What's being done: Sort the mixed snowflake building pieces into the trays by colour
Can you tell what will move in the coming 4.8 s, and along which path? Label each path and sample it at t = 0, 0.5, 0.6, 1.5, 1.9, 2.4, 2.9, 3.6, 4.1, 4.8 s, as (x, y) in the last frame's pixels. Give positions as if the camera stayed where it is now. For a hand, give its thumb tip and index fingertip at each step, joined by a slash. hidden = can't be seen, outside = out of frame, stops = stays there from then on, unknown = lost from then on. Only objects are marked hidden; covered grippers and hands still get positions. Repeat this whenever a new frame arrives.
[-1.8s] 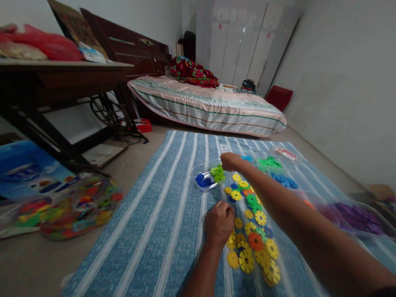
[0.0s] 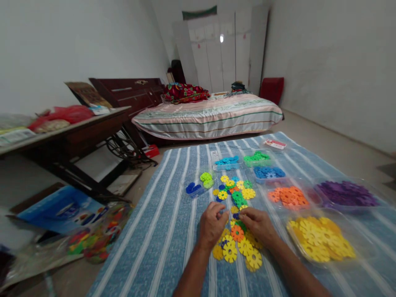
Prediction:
small dark blue snowflake piece: (223, 244) (223, 244) (223, 244) (229, 245) (231, 245) (208, 209) (192, 184) hidden hidden hidden
left hand: (226, 211)/(227, 209) (216, 190)/(218, 195) (202, 179)/(204, 184) (217, 240)/(223, 246) (226, 249)/(228, 249) (219, 223)/(215, 228) (190, 186)/(189, 189) (224, 220)/(222, 221) (227, 215)/(222, 216) (236, 211)/(238, 215)
right hand: (241, 216)/(239, 221) (242, 210)/(240, 217) (243, 209)/(240, 215) (243, 209)/(242, 213) (244, 208)/(243, 212) (245, 207)/(243, 212) (246, 205)/(245, 210) stops

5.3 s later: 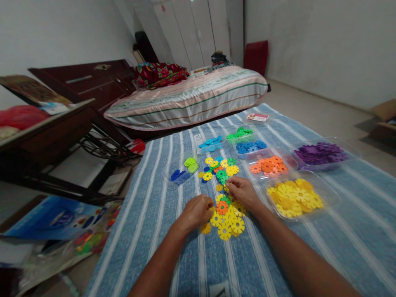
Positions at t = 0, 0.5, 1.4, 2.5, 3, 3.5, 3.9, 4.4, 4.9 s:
left hand: (208, 213)/(211, 212) (208, 215)/(211, 210) (240, 192)/(242, 190) (200, 225)/(202, 224) (216, 208)/(211, 211) (241, 196)/(243, 198) (194, 212)/(193, 209) (201, 210)/(195, 213) (251, 195)/(250, 191)

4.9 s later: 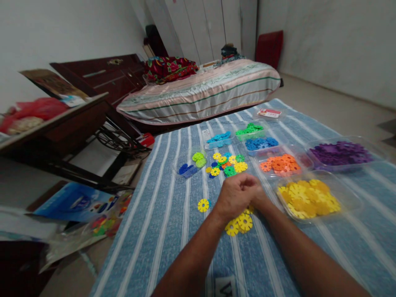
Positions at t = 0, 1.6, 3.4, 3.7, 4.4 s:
left hand: (261, 191)/(259, 187) (253, 190)/(252, 189) (258, 192)/(256, 191) (246, 189)/(248, 190) (210, 225)/(209, 223)

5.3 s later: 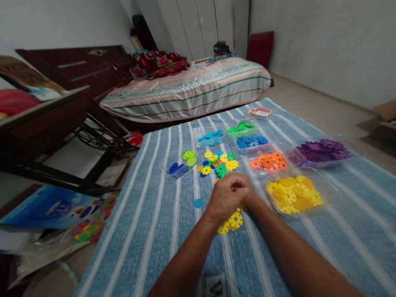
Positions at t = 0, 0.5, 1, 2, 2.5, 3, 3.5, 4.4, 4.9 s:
large orange snowflake piece: (221, 202) (221, 202) (221, 200) (245, 163) hidden hidden hidden hidden hidden
small light blue snowflake piece: (198, 203) hidden hidden hidden hidden (198, 203) (198, 201) (191, 162) hidden
left hand: (246, 191)/(247, 190) (221, 206)/(217, 203) (222, 206)/(219, 201) (248, 154)/(238, 159) (233, 163)/(231, 167) (198, 195)/(198, 200) (200, 205)/(197, 204) (191, 161)/(189, 161) (203, 129)/(201, 127)

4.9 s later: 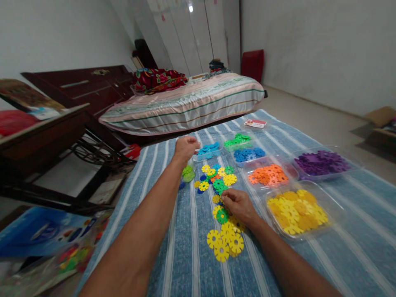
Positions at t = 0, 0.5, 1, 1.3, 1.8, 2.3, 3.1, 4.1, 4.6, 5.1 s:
large green snowflake piece: (222, 216) (222, 216) (222, 215) (220, 218) (220, 139) hidden hidden hidden hidden hidden
large yellow snowflake piece: (222, 252) (222, 252) (222, 252) (222, 252) (222, 252) (222, 252) (222, 249) (221, 225) hidden hidden
left hand: (200, 145)/(198, 142) (211, 209)/(212, 213) (222, 221)/(220, 217) (220, 217)/(216, 215) (221, 142)/(216, 144) (205, 178)/(204, 180) (225, 254)/(221, 233) (221, 220)/(217, 226) (237, 213)/(237, 216) (215, 238)/(214, 232)

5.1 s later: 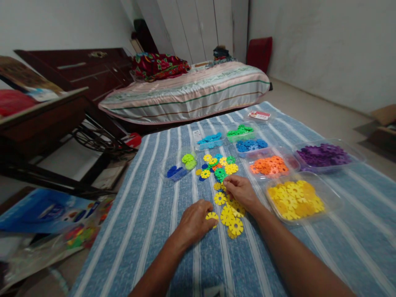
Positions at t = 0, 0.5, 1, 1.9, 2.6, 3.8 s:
large yellow snowflake piece: (212, 219) (246, 202) hidden hidden hidden hidden
large yellow snowflake piece: (228, 217) (228, 217) (228, 217) (230, 215) (243, 211) (260, 198)
left hand: (215, 221)/(214, 216) (243, 201)/(241, 200) (223, 212)/(222, 213) (227, 221)/(225, 220) (243, 214)/(236, 215) (233, 224)/(229, 216)

